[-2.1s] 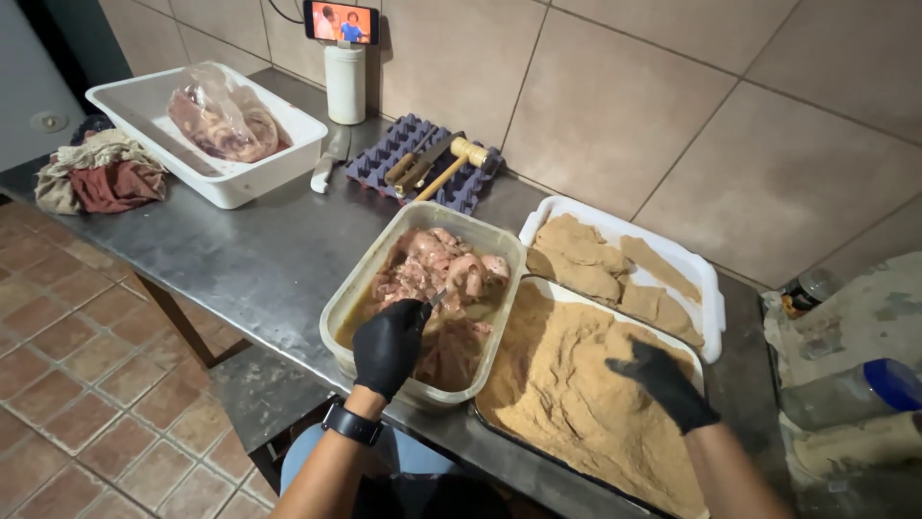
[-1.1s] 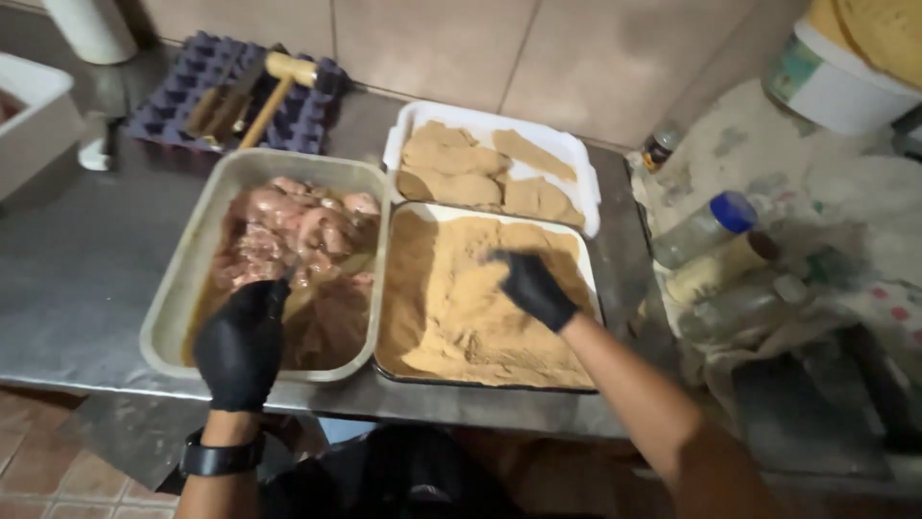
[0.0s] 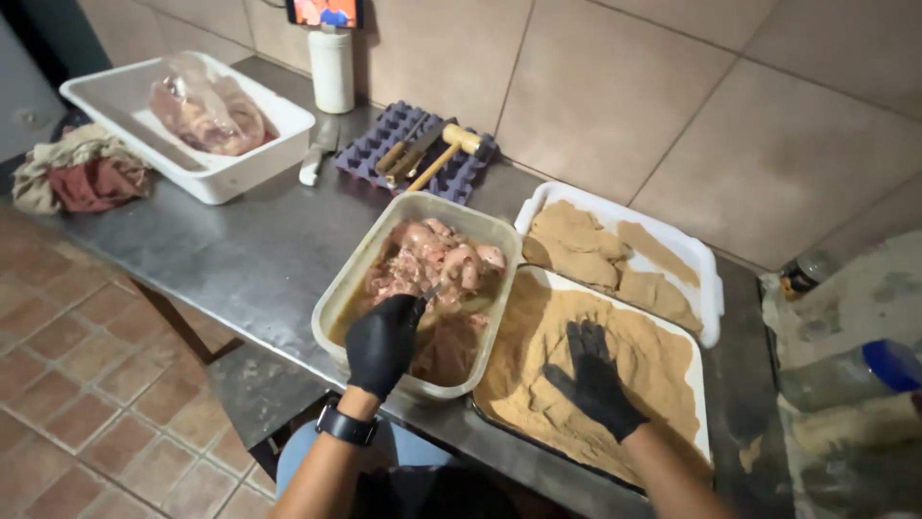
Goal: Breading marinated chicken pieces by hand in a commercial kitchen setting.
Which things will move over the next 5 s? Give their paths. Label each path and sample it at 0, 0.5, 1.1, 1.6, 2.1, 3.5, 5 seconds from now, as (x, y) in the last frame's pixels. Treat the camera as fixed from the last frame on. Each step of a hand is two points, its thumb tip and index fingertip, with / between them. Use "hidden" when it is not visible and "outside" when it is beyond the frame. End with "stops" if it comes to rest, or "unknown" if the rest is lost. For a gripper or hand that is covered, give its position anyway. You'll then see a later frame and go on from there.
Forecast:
narrow breaded chicken cutlet: (579, 368) (580, 379) (596, 377) (574, 371) (598, 372) (625, 378) (699, 198)
right hand: (550, 368)/(568, 328) (580, 345)/(597, 333) (631, 375)/(631, 342) (543, 312)/(541, 295) (611, 326)/(618, 328) (602, 368)/(620, 350) (703, 195)/(719, 200)

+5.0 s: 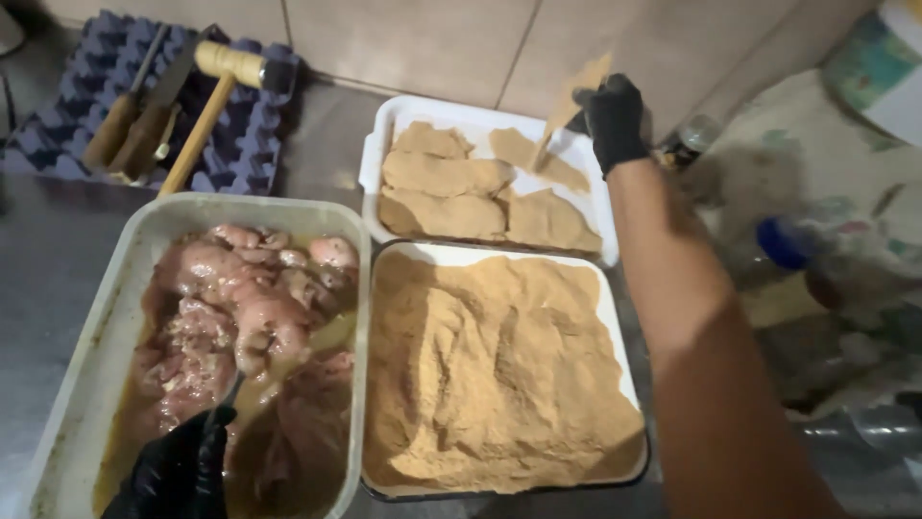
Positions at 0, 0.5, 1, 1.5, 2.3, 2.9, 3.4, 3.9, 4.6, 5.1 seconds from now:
metal fork: hidden hidden hidden (212, 420) (216, 414) (222, 401) (211, 421) (211, 417) stops
narrow breaded chicken cutlet: (571, 104) (537, 153) (541, 166) stops
wide breaded chicken cutlet: hidden hidden hidden hidden (417, 365) (518, 286) (495, 418) (501, 376) (555, 356) (517, 391)
right hand: (574, 96)/(593, 99) (570, 170)/(578, 170) (471, 345)/(477, 297) (460, 437)/(477, 357) (391, 411)/(403, 335) (514, 314)/(528, 251) (420, 493)/(406, 410) (505, 377)/(480, 357) (547, 353)/(557, 318) (528, 329)/(553, 341)

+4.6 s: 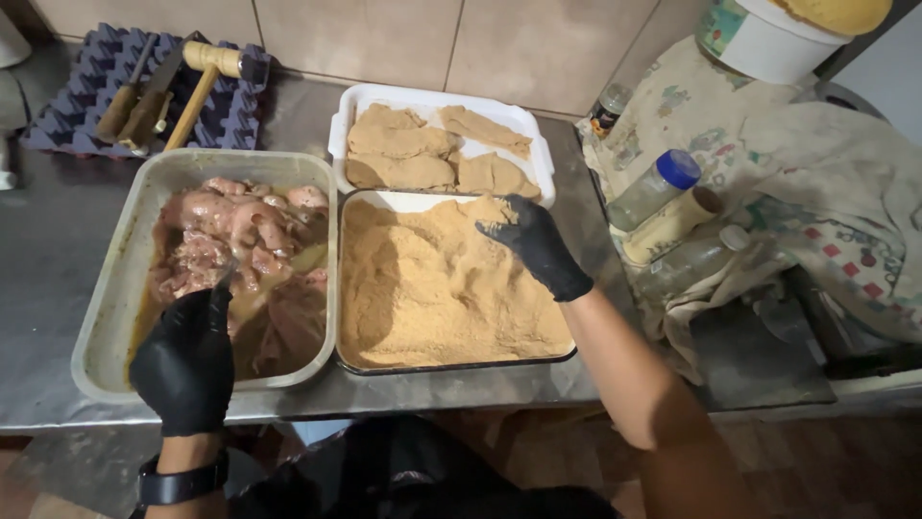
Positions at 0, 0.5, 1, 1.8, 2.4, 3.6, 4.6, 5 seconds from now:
wide breaded chicken cutlet: (484, 231) (462, 270) (456, 288) (439, 278) (440, 273) (446, 256) (451, 270) (456, 255)
right hand: (476, 225)/(484, 204) (467, 221)/(486, 227) (476, 261)/(463, 251) (422, 235)/(420, 244) (445, 225)/(436, 232) (432, 254)/(430, 217) (440, 246)/(460, 232) (422, 227)/(446, 196)

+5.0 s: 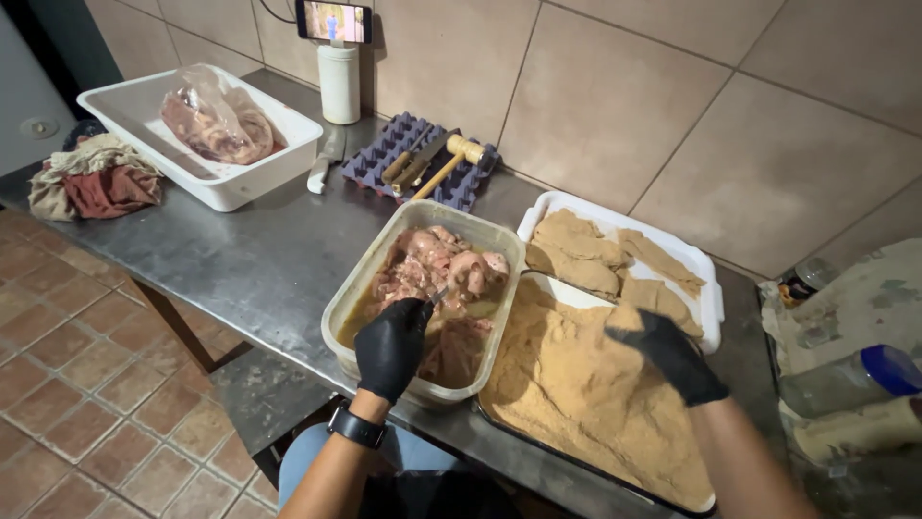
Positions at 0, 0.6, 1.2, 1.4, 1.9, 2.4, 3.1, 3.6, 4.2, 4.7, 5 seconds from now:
wide breaded chicken cutlet: (608, 353) (581, 366) (582, 373) (581, 370) (573, 369) (591, 368) (592, 361) (589, 349) (579, 364) (591, 368) (578, 362)
right hand: (591, 316)/(617, 299) (588, 414)/(622, 369) (561, 338)/(577, 313) (558, 337)/(571, 315) (528, 357)/(546, 318) (568, 347)/(586, 320) (581, 352)/(577, 323) (631, 299)/(634, 291) (619, 395)/(636, 365) (568, 331)/(587, 314) (546, 337)/(565, 310)

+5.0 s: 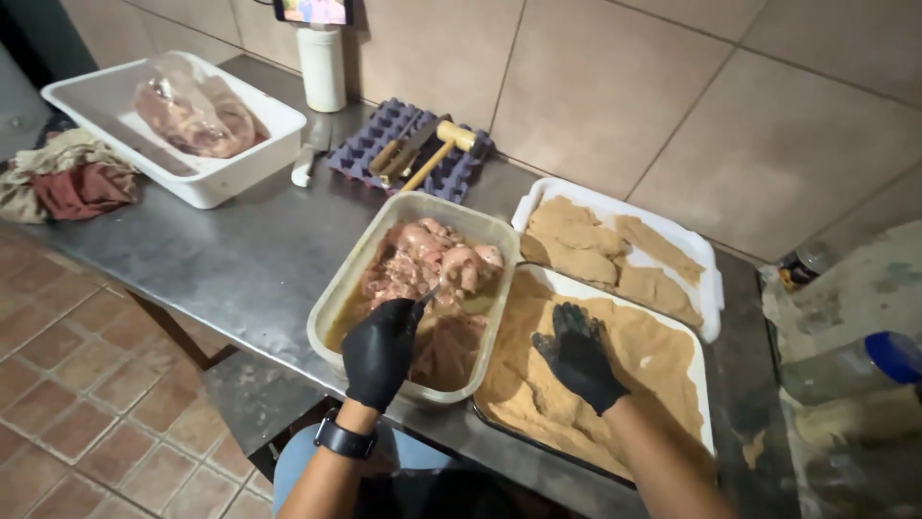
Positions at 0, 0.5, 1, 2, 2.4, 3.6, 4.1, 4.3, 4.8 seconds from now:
wide breaded chicken cutlet: (569, 363) (570, 368) (585, 370) (607, 361) (609, 357) (606, 380) (600, 391) (603, 385) (637, 340)
right hand: (536, 340)/(556, 310) (516, 353)/(532, 317) (565, 336)/(581, 316) (602, 409)/(593, 384) (508, 405)/(512, 377) (554, 366)/(581, 332) (581, 341)/(602, 329) (585, 348)/(594, 339) (655, 314)/(667, 296)

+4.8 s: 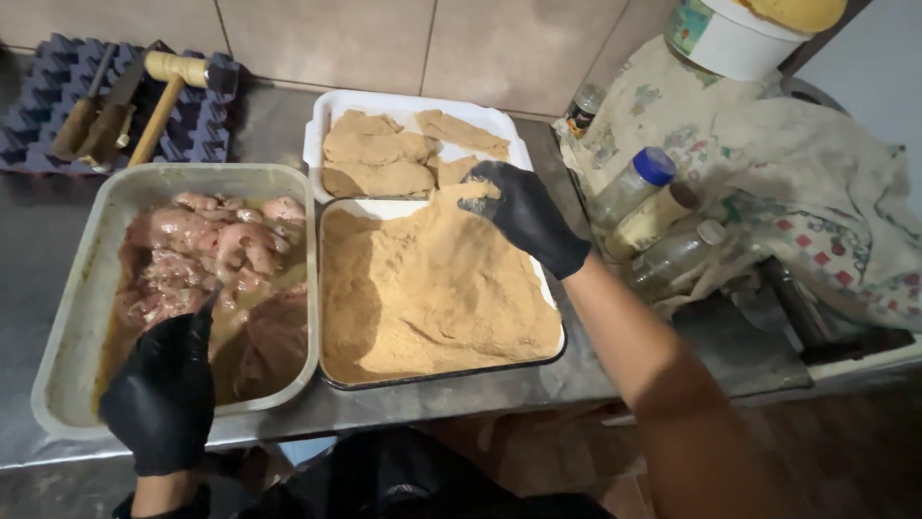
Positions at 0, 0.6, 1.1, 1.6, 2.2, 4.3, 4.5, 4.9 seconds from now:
metal fork: (210, 301) (213, 299) (213, 298) (213, 300) (215, 299) hidden (199, 303) (190, 297)
wide breaded chicken cutlet: (455, 238) (436, 279) (436, 279) (432, 278) (435, 286) (472, 169) stops
right hand: (460, 208)/(464, 185) (490, 296)/(511, 300) (492, 291)/(490, 266) (403, 257)/(405, 231) (403, 272)/(410, 238) (488, 163)/(504, 168) (508, 190)/(512, 191) (411, 246)/(402, 220)

